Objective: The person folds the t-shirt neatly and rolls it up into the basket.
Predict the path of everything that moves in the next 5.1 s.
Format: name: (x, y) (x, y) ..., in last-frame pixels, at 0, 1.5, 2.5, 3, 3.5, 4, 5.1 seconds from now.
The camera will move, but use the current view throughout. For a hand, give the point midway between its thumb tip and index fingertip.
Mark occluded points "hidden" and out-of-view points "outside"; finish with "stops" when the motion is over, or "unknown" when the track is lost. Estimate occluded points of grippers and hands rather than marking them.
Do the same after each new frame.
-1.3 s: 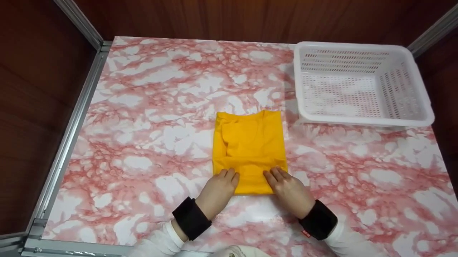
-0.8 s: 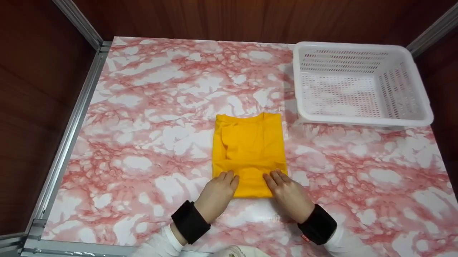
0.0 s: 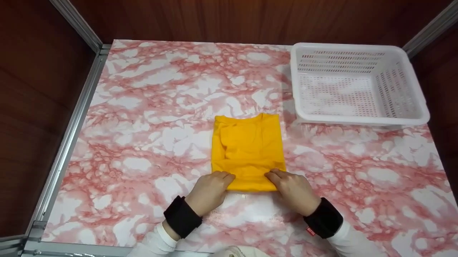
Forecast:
yellow t-shirt: (248, 153) (250, 143) (246, 135) (245, 136) (246, 137) (245, 141) (264, 141)
left hand: (234, 180) (227, 133) (222, 116) (216, 117) (220, 126) (223, 130) (236, 127)
right hand: (272, 177) (280, 127) (269, 112) (270, 111) (279, 122) (274, 129) (297, 127)

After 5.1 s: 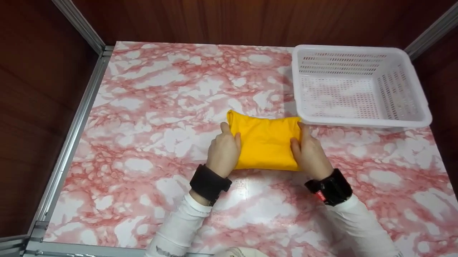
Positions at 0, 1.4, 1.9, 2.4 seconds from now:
yellow t-shirt: (266, 143) (359, 89) (352, 90) (341, 98)
left hand: (238, 128) (327, 74) (332, 75) (321, 86)
right hand: (298, 128) (395, 72) (371, 75) (361, 87)

